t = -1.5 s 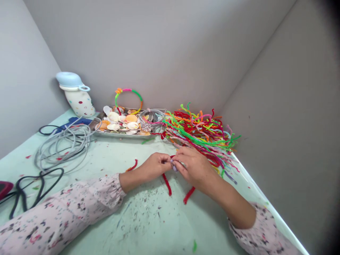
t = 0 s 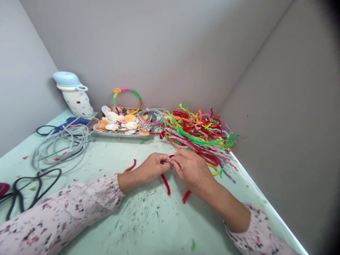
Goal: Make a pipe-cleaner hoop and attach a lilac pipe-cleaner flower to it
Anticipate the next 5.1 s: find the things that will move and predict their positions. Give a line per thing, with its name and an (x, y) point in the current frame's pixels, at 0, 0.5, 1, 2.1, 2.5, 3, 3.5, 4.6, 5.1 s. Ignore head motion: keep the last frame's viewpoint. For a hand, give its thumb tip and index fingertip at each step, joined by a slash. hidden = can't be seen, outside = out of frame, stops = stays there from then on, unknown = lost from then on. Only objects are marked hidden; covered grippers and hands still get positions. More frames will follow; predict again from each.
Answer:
lilac pipe-cleaner flower: (171, 162) (171, 162) (170, 162) (172, 152) (172, 153) (172, 153) (172, 153) (173, 158) (173, 161)
left hand: (170, 166)/(168, 169) (173, 166)/(170, 170) (174, 165)/(169, 169) (171, 156)/(171, 159) (171, 158)/(171, 159) (171, 157)/(170, 161) (171, 157)/(168, 161) (171, 161)/(171, 163) (171, 162)/(169, 167)
right hand: (174, 161)/(172, 163) (176, 166)/(171, 165) (173, 165)/(173, 166) (174, 162)/(177, 157) (177, 159)/(178, 161) (177, 158)/(179, 162) (177, 158)/(179, 162) (180, 158)/(181, 160) (179, 158)/(175, 156)

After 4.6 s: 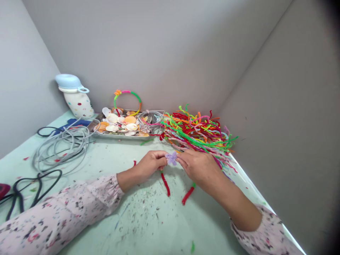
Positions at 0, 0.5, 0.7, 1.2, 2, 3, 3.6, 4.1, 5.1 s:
left hand: (170, 162)/(170, 164) (170, 163)/(168, 168) (171, 164)/(169, 170) (170, 165)/(168, 170) (170, 161)/(170, 164) (172, 164)/(169, 169) (172, 156)/(170, 159) (172, 156)/(171, 156) (171, 153)/(170, 156)
right hand: (179, 159)/(180, 161) (177, 159)/(174, 157) (173, 162)/(172, 162) (174, 162)/(170, 162) (181, 155)/(176, 151) (173, 165)/(172, 167) (177, 150)/(174, 152) (172, 154)/(170, 157) (173, 154)/(172, 158)

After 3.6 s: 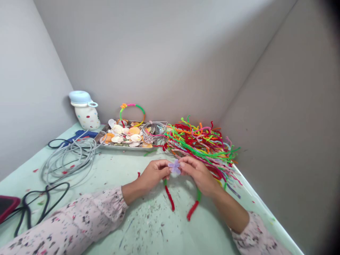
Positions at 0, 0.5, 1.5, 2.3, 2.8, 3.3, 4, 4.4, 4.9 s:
left hand: (176, 169)/(174, 171) (176, 169)/(175, 169) (175, 166)/(175, 169) (175, 168)/(172, 174) (173, 166)/(172, 165) (172, 169)/(175, 168) (172, 167)/(175, 166) (171, 166)/(172, 159) (172, 169)/(173, 170)
right hand: (181, 163)/(178, 164) (176, 166)/(175, 170) (177, 167)/(176, 170) (174, 170)/(174, 171) (178, 167)/(177, 166) (177, 167)/(175, 167) (176, 168)/(175, 167) (178, 165)/(177, 164) (175, 169)/(173, 166)

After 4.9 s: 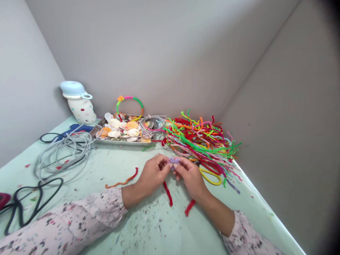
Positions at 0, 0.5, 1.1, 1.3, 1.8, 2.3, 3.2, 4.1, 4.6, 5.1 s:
left hand: (171, 164)/(172, 166) (170, 165)/(171, 166) (176, 169)/(175, 168) (176, 169)/(177, 167) (175, 167)/(175, 164) (176, 168)/(174, 165) (175, 166)/(173, 165) (171, 159)/(170, 163) (170, 162)/(169, 163) (171, 163)/(170, 165)
right hand: (174, 164)/(172, 162) (173, 165)/(171, 163) (179, 164)/(175, 156) (178, 164)/(175, 160) (176, 162)/(174, 164) (175, 162)/(173, 164) (174, 165)/(173, 168) (177, 163)/(174, 159) (175, 168)/(174, 165) (177, 167)/(175, 166)

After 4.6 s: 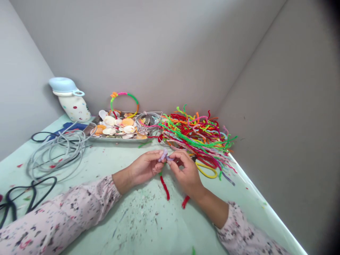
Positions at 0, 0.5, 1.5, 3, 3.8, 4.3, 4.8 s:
left hand: (165, 156)/(164, 157) (166, 157)/(166, 159) (168, 158)/(167, 156) (170, 161)/(170, 160) (171, 164)/(172, 163) (171, 161)/(169, 161) (171, 161)/(171, 162)

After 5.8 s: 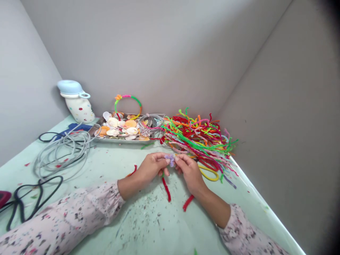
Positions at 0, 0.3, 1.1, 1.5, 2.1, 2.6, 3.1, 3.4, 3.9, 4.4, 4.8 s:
lilac pipe-cleaner flower: (171, 160) (171, 160) (169, 162) (169, 161) (169, 159) (169, 159) (169, 159) (173, 152) (169, 154) (171, 160) (174, 159)
left hand: (172, 160)/(175, 160) (170, 158)/(173, 159) (171, 161)/(171, 163) (169, 159)/(168, 161) (168, 159)/(167, 159) (167, 158)/(166, 159) (168, 156)/(169, 157) (169, 160)/(172, 155) (171, 159)/(169, 161) (172, 162)/(170, 162) (172, 162)/(171, 160)
right hand: (177, 157)/(174, 162) (178, 157)/(173, 157) (172, 160)/(170, 166) (175, 159)/(173, 165) (177, 158)/(178, 160) (176, 158)/(177, 161) (173, 160)/(171, 159) (177, 156)/(174, 158) (171, 160)/(169, 157) (171, 163)/(170, 160) (172, 163)/(169, 161)

